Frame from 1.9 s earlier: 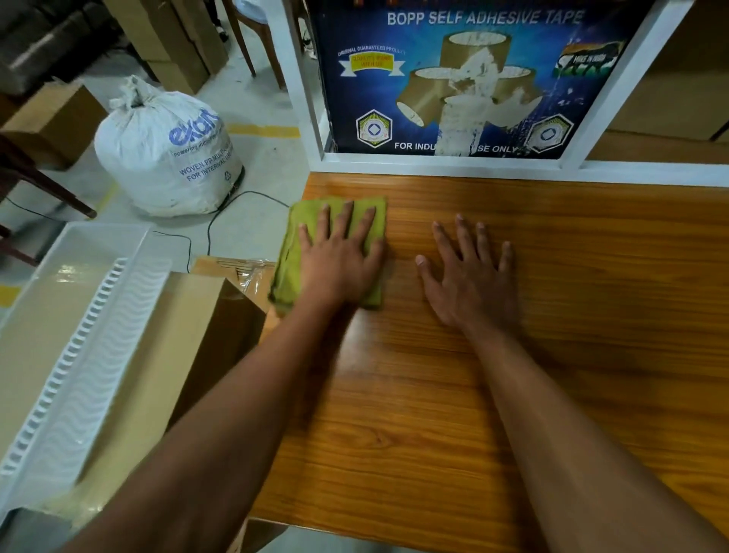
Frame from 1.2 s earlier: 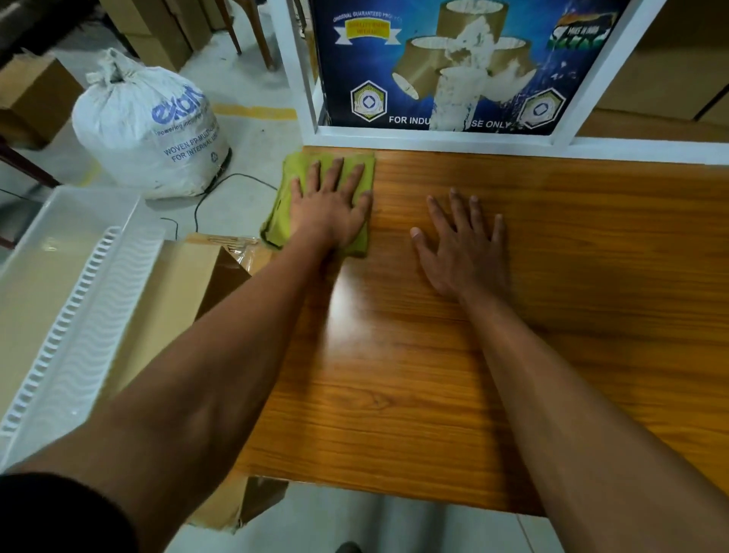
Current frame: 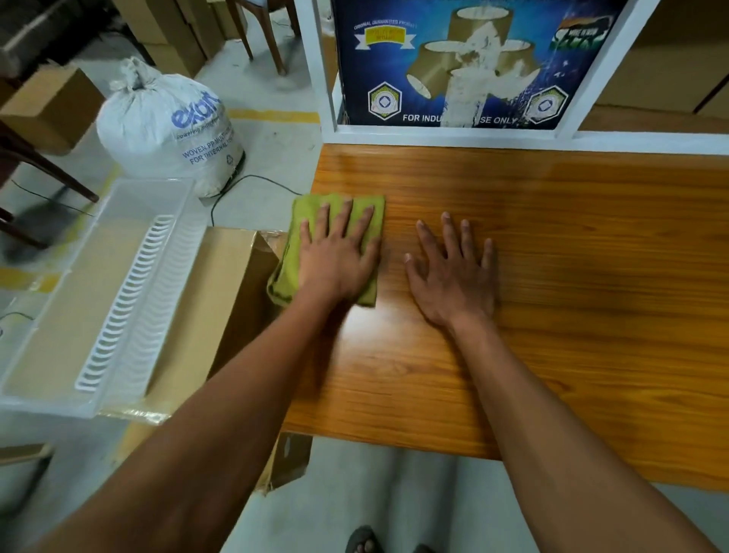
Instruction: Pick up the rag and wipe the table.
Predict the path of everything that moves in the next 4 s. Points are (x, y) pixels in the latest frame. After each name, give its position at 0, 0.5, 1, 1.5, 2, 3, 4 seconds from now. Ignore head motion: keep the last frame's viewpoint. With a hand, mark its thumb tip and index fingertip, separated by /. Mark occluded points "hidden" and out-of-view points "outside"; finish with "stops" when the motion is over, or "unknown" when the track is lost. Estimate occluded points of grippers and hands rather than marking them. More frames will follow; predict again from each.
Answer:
green folded rag: (331, 250) (325, 278) (323, 295) (326, 297) (381, 386) (388, 382) (392, 245)
left hand: (378, 235)/(367, 205) (369, 262)/(359, 227) (369, 277)/(359, 241) (377, 280)/(368, 243) (437, 370)/(422, 322) (450, 363)/(438, 316) (444, 232)/(431, 202)
right hand: (411, 253)/(427, 220) (407, 290)/(418, 250) (407, 291)/(417, 250) (409, 288)/(419, 250) (467, 312)/(476, 273) (477, 296)/(490, 258) (466, 245)/(474, 214)

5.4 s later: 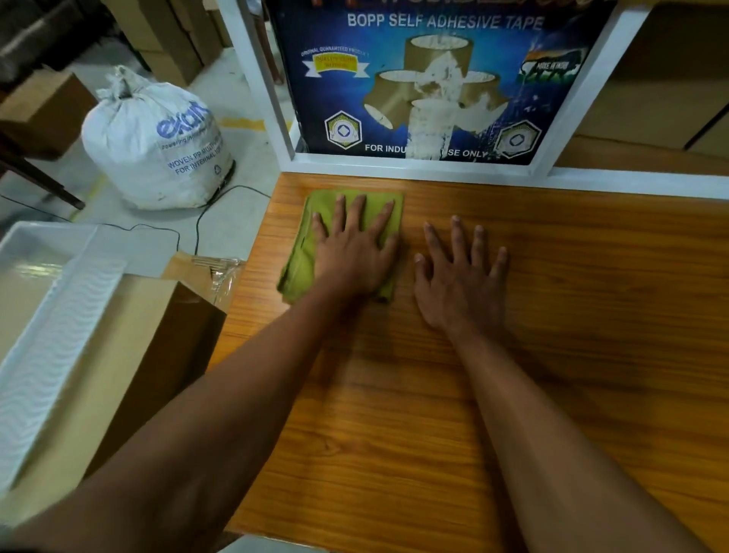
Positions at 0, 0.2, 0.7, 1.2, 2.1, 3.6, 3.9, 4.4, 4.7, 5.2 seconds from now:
green folded rag: (345, 245) (344, 237) (362, 265) (431, 232) (435, 258) (419, 429) (415, 427) (416, 464) (422, 407) (502, 346)
left hand: (396, 230)/(386, 198) (393, 224)/(383, 194) (416, 249)/(406, 215) (487, 217)/(469, 188) (489, 244)/(478, 210) (491, 410)/(471, 353) (489, 411)/(472, 354) (493, 448)/(470, 384) (496, 397)/(469, 343) (579, 341)/(552, 295)
right hand: (420, 254)/(434, 221) (420, 254)/(435, 221) (442, 268)/(449, 233) (519, 267)/(527, 233) (521, 265)/(529, 230) (516, 355)/(524, 308) (517, 396)/(529, 344) (519, 395)/(527, 344) (554, 435)/(562, 382) (620, 365)/(628, 320)

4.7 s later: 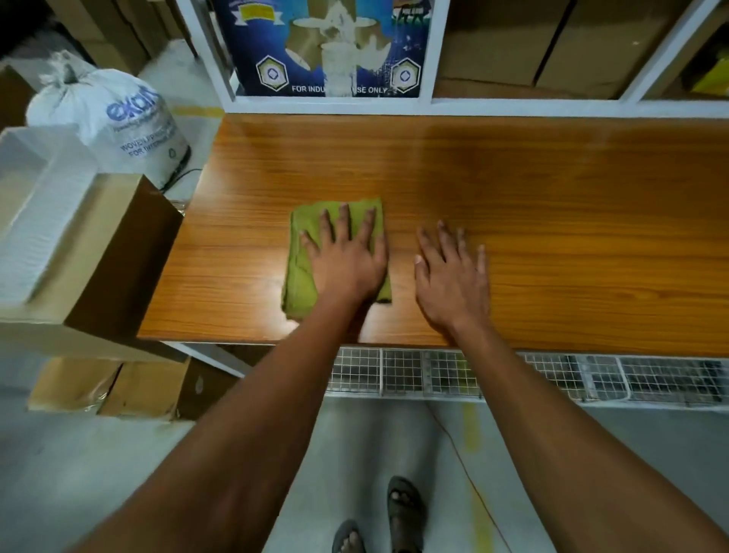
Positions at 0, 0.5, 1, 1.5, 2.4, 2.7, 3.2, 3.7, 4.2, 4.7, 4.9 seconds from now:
green folded rag: (336, 255) (395, 218) (409, 248) (419, 275) (405, 181) (410, 204) (409, 167) (409, 150) (433, 173) (467, 157) (473, 180)
left hand: (382, 236)/(367, 210) (441, 203)/(427, 180) (457, 229)/(442, 200) (468, 254)/(453, 223) (448, 166)/(434, 146) (453, 187)/(442, 160) (451, 150)/(439, 130) (450, 136)/(438, 119) (478, 157)/(465, 136) (509, 143)/(493, 123) (515, 166)/(500, 143)
right hand: (420, 256)/(427, 225) (470, 217)/(477, 191) (473, 215)/(481, 188) (471, 209)/(477, 183) (473, 199)/(476, 173) (470, 173)/(472, 150) (468, 165)/(474, 142) (468, 167)/(474, 142) (494, 170)/(492, 151) (537, 166)/(538, 143) (536, 166)/(537, 144)

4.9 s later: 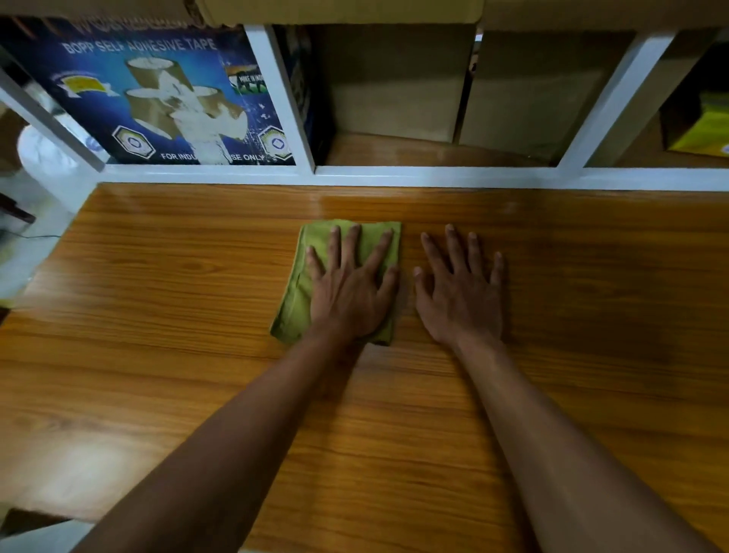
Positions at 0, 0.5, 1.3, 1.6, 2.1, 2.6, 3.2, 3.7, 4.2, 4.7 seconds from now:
green folded rag: (339, 280) (340, 269) (324, 278) (315, 326) (273, 489) (296, 421) (292, 453) (361, 517) (405, 397) (399, 350)
left hand: (391, 266)/(383, 231) (386, 251)/(380, 218) (372, 263)/(362, 231) (367, 309)/(359, 270) (338, 467)/(330, 407) (356, 407)/(349, 353) (357, 437)/(347, 379) (432, 491)/(412, 425) (474, 380)/(455, 329) (464, 336)/(444, 292)
right hand: (419, 267)/(431, 232) (420, 269)/(431, 233) (406, 320)/(420, 277) (403, 317)/(419, 275) (398, 363)/(418, 317) (399, 380)/(416, 332) (405, 377)/(417, 331) (486, 411)/(491, 359) (516, 376)/(524, 327) (515, 378)/(523, 329)

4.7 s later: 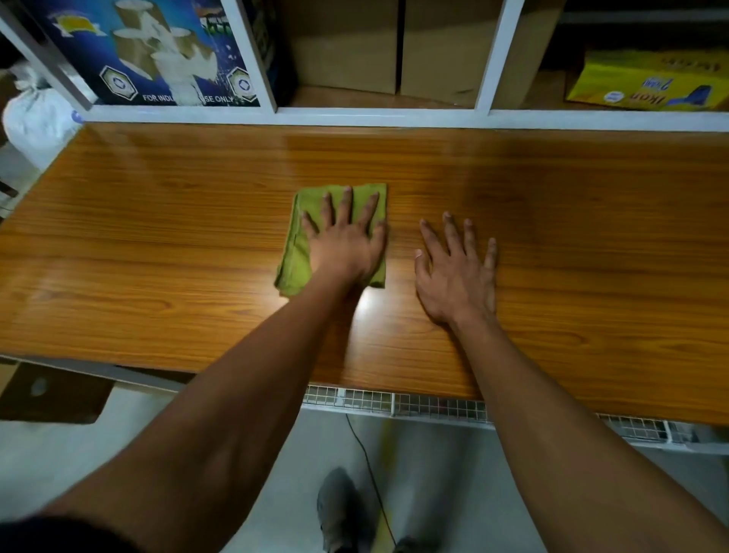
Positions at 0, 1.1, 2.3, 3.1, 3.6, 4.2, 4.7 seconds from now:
green folded rag: (335, 237) (338, 167) (417, 166) (414, 179) (419, 296) (411, 282) (406, 350)
left hand: (383, 220)/(372, 193) (378, 151)/(371, 130) (460, 152)/(448, 134) (460, 161)/(446, 138) (469, 274)/(456, 239) (465, 262)/(450, 227) (459, 326)/(445, 285)
right hand: (420, 251)/(430, 217) (407, 193)/(420, 165) (486, 190)/(492, 164) (484, 192)/(492, 164) (486, 231)/(492, 198) (481, 238)/(489, 204) (488, 252)/(496, 218)

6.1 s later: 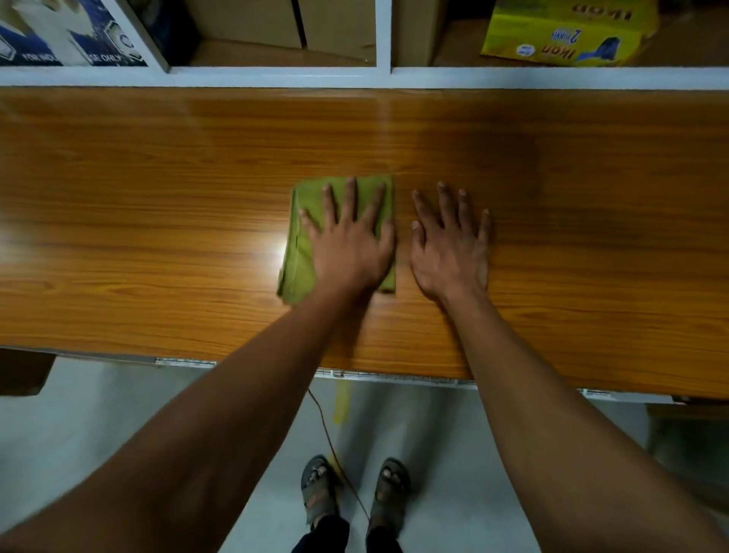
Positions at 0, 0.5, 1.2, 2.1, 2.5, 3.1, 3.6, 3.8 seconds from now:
green folded rag: (341, 237) (345, 241) (346, 172) (361, 146) (371, 150) (437, 193) (442, 172) (428, 130)
left hand: (391, 218)/(377, 185) (397, 224)/(386, 189) (393, 154)/(382, 126) (407, 128)/(396, 101) (419, 132)/(409, 105) (488, 176)/(476, 144) (491, 156)/(480, 125) (478, 114)/(463, 90)
right hand: (418, 224)/(426, 188) (416, 218)/(425, 183) (421, 182)/(428, 150) (435, 140)/(442, 112) (439, 142)/(442, 113) (522, 170)/(522, 140) (522, 168)/(525, 137) (523, 168)/(527, 136)

